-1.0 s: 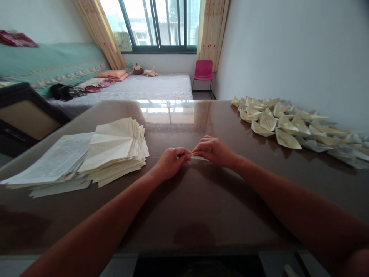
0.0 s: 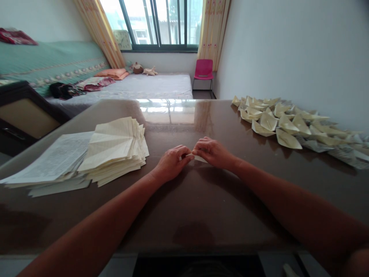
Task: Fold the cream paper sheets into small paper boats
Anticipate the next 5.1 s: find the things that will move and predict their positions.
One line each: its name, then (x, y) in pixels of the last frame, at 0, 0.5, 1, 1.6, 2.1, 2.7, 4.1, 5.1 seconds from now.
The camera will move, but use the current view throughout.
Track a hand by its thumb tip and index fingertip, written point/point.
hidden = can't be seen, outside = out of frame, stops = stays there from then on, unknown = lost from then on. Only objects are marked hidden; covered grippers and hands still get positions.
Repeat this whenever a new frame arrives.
small folded cream paper: (198, 158) (195, 149) (195, 152) (195, 149) (195, 149) (194, 149) (192, 155) (196, 160)
left hand: (193, 156)/(189, 160) (187, 149)/(182, 156) (187, 150)/(182, 157) (188, 153)/(190, 146) (187, 152)/(190, 147) (188, 148)/(187, 148) (189, 153)/(193, 146) (186, 161)/(189, 155)
right hand: (193, 152)/(196, 156) (192, 156)/(187, 138) (192, 160)/(185, 145) (193, 158)/(188, 142) (195, 154)/(190, 147) (197, 152)/(195, 150) (192, 154)/(191, 147) (200, 157)/(197, 154)

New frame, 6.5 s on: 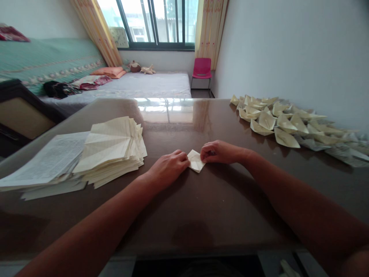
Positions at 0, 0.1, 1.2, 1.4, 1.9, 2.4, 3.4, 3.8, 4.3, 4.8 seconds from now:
left hand: (187, 167)/(189, 167) (187, 167)/(191, 165) (186, 167)/(189, 167) (184, 167)/(186, 167) (187, 167)/(192, 165) (191, 170)/(190, 164) (191, 165)/(190, 163) (191, 165)/(191, 165) (188, 157)/(188, 158) (187, 157)/(189, 152)
right hand: (205, 162)/(203, 162) (207, 161)/(204, 162) (191, 170)/(182, 156) (192, 166)/(187, 158) (192, 162)/(190, 163) (192, 157)/(190, 160) (200, 164)/(197, 160) (203, 161)/(199, 160) (197, 154)/(203, 158) (196, 153)/(199, 152)

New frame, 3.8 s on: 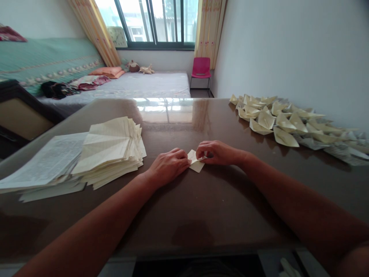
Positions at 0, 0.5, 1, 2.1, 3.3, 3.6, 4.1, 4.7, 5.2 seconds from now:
small folded cream paper: (196, 162) (195, 161) (196, 161) (196, 162) (196, 174) (196, 162) (199, 138) (198, 140) (199, 146)
left hand: (190, 165)/(191, 165) (187, 157)/(187, 158) (187, 157)/(188, 152) (187, 165)/(189, 166) (191, 172)/(198, 157) (191, 158)/(194, 155) (196, 141)/(193, 143) (191, 142)/(193, 139) (194, 149)/(195, 152)
right hand: (203, 161)/(199, 160) (197, 154)/(202, 158) (195, 153)/(198, 152) (200, 156)/(203, 156) (203, 172)/(203, 169) (202, 160)/(201, 156) (198, 140)/(199, 135) (202, 142)/(200, 142) (207, 151)/(204, 150)

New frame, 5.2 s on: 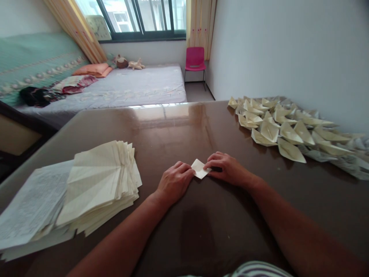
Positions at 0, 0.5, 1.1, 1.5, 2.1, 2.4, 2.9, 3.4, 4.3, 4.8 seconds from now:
left hand: (194, 176)/(196, 176) (192, 167)/(191, 168) (193, 167)/(195, 161) (191, 167)/(194, 164) (195, 177)/(199, 172) (193, 178)/(196, 173) (189, 179)/(193, 173) (192, 175)/(193, 173) (188, 166)/(190, 159) (191, 169)/(195, 163)
right hand: (208, 174)/(205, 172) (206, 166)/(208, 169) (204, 164)/(210, 165) (203, 164)/(210, 165) (202, 168)/(200, 166) (204, 173)/(200, 172) (212, 171)/(207, 173) (203, 171)/(202, 163) (204, 164)/(201, 163) (197, 175)/(194, 160)

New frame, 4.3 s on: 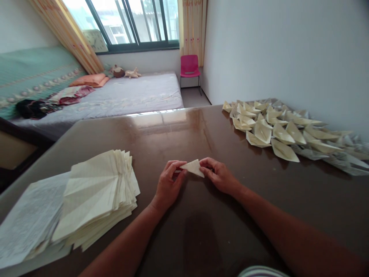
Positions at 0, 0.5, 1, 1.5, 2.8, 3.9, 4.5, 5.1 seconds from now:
small folded cream paper: (193, 168) (192, 172) (193, 178) (197, 180) (195, 174) (195, 181) (192, 181) (196, 177)
left hand: (186, 171)/(187, 165) (189, 175)/(192, 168) (190, 183)/(197, 176) (197, 187)/(200, 174) (191, 174)/(189, 172) (190, 180)/(192, 179) (187, 181)/(194, 181) (195, 176)/(194, 175)
right hand: (201, 169)/(198, 168) (195, 181)/(192, 165) (197, 186)/(190, 170) (199, 182)/(194, 171) (200, 172)/(199, 168) (195, 176)/(195, 176) (194, 179)/(195, 177) (195, 179)/(198, 174)

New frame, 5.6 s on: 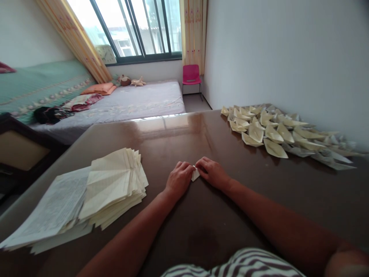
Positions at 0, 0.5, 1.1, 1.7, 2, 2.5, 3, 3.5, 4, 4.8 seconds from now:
small folded cream paper: (195, 174) (193, 173) (193, 171) (194, 174) (195, 170) (194, 171) (193, 164) stops
left hand: (193, 172)/(196, 172) (188, 185)/(194, 174) (189, 185)/(194, 175) (195, 180)/(194, 166) (189, 170)/(191, 167) (192, 173)/(193, 172) (184, 165)/(183, 165) (185, 166)/(184, 162) (191, 170)/(185, 172) (192, 169)/(185, 170)
right hand: (198, 169)/(196, 169) (201, 179)/(192, 172) (200, 181)/(192, 174) (197, 180)/(195, 168) (198, 168)/(197, 168) (198, 172)/(196, 172) (204, 160)/(202, 161) (204, 158)/(205, 158) (204, 157)/(205, 158) (198, 165)/(199, 166)

